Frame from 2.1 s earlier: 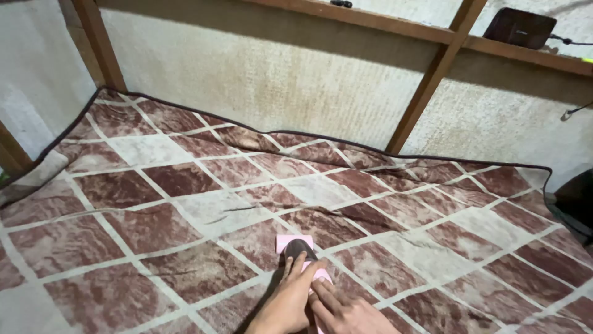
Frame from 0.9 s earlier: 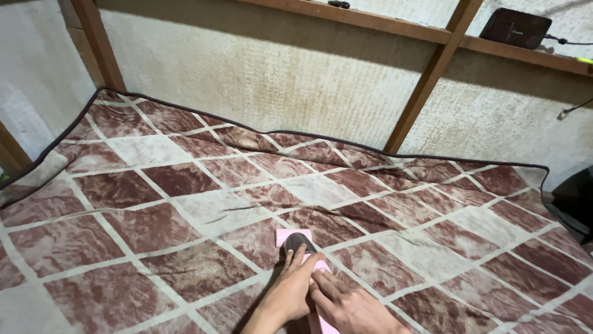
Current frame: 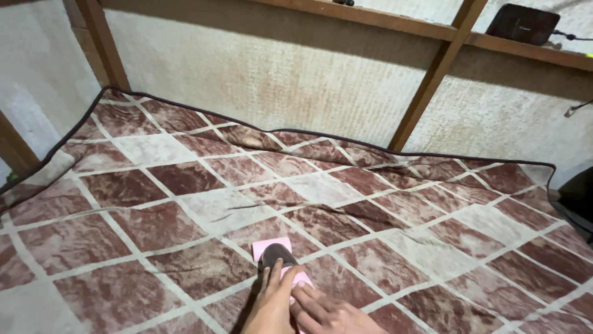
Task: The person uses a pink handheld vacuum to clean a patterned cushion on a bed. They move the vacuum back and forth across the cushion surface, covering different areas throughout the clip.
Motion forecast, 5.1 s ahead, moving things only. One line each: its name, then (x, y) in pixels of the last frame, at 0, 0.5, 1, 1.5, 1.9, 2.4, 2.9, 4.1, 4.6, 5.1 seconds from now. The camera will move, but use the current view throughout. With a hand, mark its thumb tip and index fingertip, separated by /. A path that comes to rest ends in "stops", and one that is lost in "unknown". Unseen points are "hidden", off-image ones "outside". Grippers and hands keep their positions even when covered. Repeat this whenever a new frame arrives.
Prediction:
pink handheld vacuum: (296, 278) (282, 278) (270, 277) (261, 275) (256, 274) (245, 275) (231, 281) (221, 277) (247, 270) (268, 270)
left hand: (295, 322)/(299, 268) (272, 320)/(285, 263) (262, 316)/(272, 261) (255, 312)/(261, 259) (250, 309)/(256, 260) (243, 314)/(245, 261) (225, 322)/(230, 267) (219, 316)/(222, 263) (239, 302)/(252, 265) (260, 296)/(277, 262)
right hand: (309, 323)/(296, 300) (296, 329)/(279, 298) (289, 328)/(271, 296) (285, 323)/(261, 297) (277, 326)/(258, 296) (264, 332)/(249, 297) outside/(232, 305) (229, 319)/(220, 295) (251, 307)/(245, 286) (270, 312)/(264, 285)

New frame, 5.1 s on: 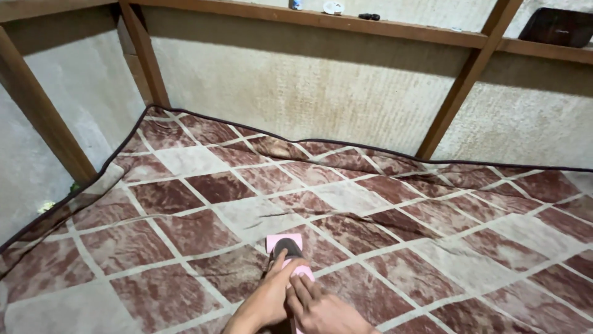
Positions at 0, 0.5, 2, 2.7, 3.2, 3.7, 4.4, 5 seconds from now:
pink handheld vacuum: (300, 272) (315, 267) (341, 250) (347, 236) (348, 238) (346, 275) (357, 257) (386, 269)
left hand: (293, 297)/(308, 264) (309, 295)/(324, 260) (335, 276)/(348, 242) (347, 263)/(356, 229) (342, 262)/(356, 229) (342, 306)/(354, 266) (345, 285)/(366, 251) (379, 299)/(396, 265)
right hand: (303, 313)/(296, 286) (322, 306)/(312, 278) (354, 290)/(338, 257) (356, 269)/(344, 241) (357, 273)/(344, 243) (350, 315)/(344, 290) (374, 303)/(356, 268) (405, 318)/(386, 280)

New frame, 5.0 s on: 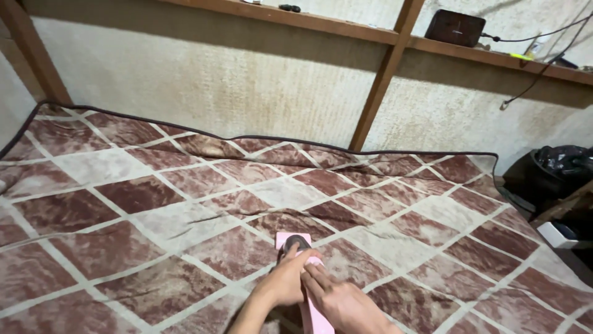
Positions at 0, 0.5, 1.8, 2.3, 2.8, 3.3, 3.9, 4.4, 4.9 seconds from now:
pink handheld vacuum: (310, 262) (324, 262) (350, 273) (353, 269) (363, 270) (363, 267) (351, 266) (337, 262) (315, 269)
left hand: (305, 292)/(321, 256) (315, 290)/(334, 256) (349, 307)/(360, 268) (344, 302)/(360, 263) (359, 301)/(374, 265) (351, 297)/(375, 261) (332, 303)/(360, 260) (319, 301)/(343, 260) (299, 302)/(322, 260)
right hand: (328, 307)/(310, 273) (338, 308)/(322, 273) (359, 309)/(348, 280) (360, 307)/(351, 278) (372, 309)/(359, 276) (379, 306)/(366, 276) (363, 307)/(350, 279) (354, 308)/(339, 277) (326, 314)/(316, 290)

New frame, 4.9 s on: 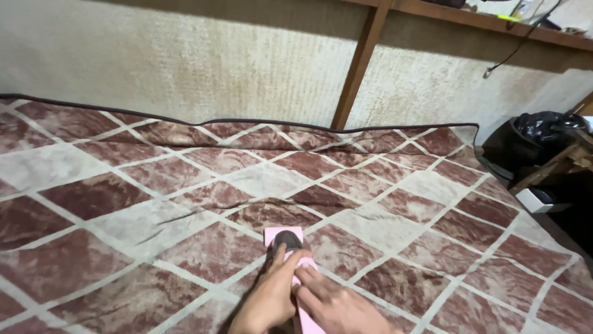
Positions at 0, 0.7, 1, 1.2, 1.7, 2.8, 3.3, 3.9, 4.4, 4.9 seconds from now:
pink handheld vacuum: (302, 263) (291, 261) (282, 265) (283, 267) (281, 268) (262, 273) (258, 276) (247, 271) (227, 275) (211, 276)
left hand: (287, 300)/(309, 254) (278, 297)/(297, 248) (268, 301)/(287, 252) (271, 303)/(286, 253) (275, 298)/(285, 253) (251, 311)/(266, 260) (249, 319)/(259, 260) (242, 303)/(251, 258) (226, 313)/(230, 265) (211, 304)/(216, 262)
right hand: (316, 310)/(304, 286) (305, 309)/(290, 284) (294, 314)/(284, 285) (295, 315)/(286, 288) (298, 313)/(285, 288) (278, 318)/(266, 297) (278, 322)/(270, 305) (267, 318)/(258, 292) (245, 331)/(232, 302) (235, 333)/(217, 298)

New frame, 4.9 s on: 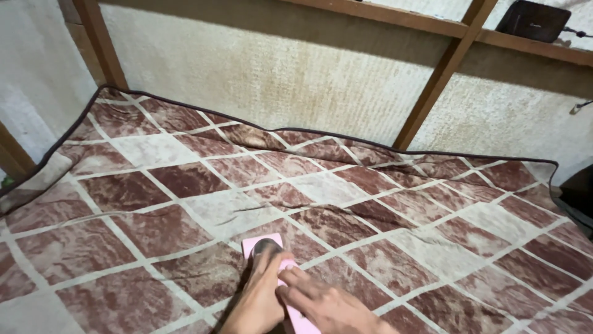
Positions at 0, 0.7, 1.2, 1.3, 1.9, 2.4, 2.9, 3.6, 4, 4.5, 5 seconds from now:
pink handheld vacuum: (284, 267) (277, 264) (267, 269) (266, 273) (273, 267) (286, 263) (326, 259) (378, 268) (389, 257) (398, 262) (365, 253)
left hand: (282, 292)/(289, 255) (277, 288)/(279, 251) (258, 290)/(266, 253) (260, 299)/(267, 256) (260, 303)/(277, 261) (273, 292)/(293, 256) (312, 278)/(329, 249) (374, 292)/(385, 255) (388, 279)/(401, 247) (404, 282)/(411, 252) (356, 276)/(374, 241)
right hand: (301, 322)/(287, 288) (293, 309)/(275, 277) (287, 317)/(266, 282) (281, 320)/(266, 289) (277, 300)/(266, 281) (292, 299)/(280, 271) (339, 301)/(322, 269) (394, 328)/(380, 285) (399, 299)/(388, 271) (412, 302)/(398, 274) (380, 300)/(363, 273)

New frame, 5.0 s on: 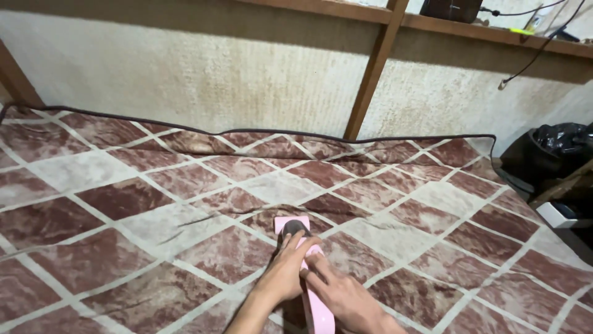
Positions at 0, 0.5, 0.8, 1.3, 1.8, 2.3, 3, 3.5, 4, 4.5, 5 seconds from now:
pink handheld vacuum: (310, 252) (277, 252) (262, 264) (242, 216) (211, 233) (182, 214) (100, 256) (99, 279) (196, 291) (235, 287) (272, 282)
left hand: (303, 276)/(318, 239) (267, 283)/(285, 242) (251, 307)/(272, 251) (234, 240)/(250, 207) (209, 253)/(214, 221) (180, 236)/(185, 201) (94, 283)/(98, 244) (98, 320)/(95, 262) (184, 329)/(195, 279) (223, 320)/(236, 271) (270, 309)/(275, 267)
right hand: (327, 298)/(309, 273) (295, 301)/(274, 274) (270, 310)/(261, 294) (255, 250)/(238, 231) (228, 268)/(213, 255) (205, 252)/(183, 233) (131, 292)/(100, 278) (130, 319)/(100, 307) (218, 327)/(199, 309) (243, 331)/(227, 302) (282, 327)/(266, 298)

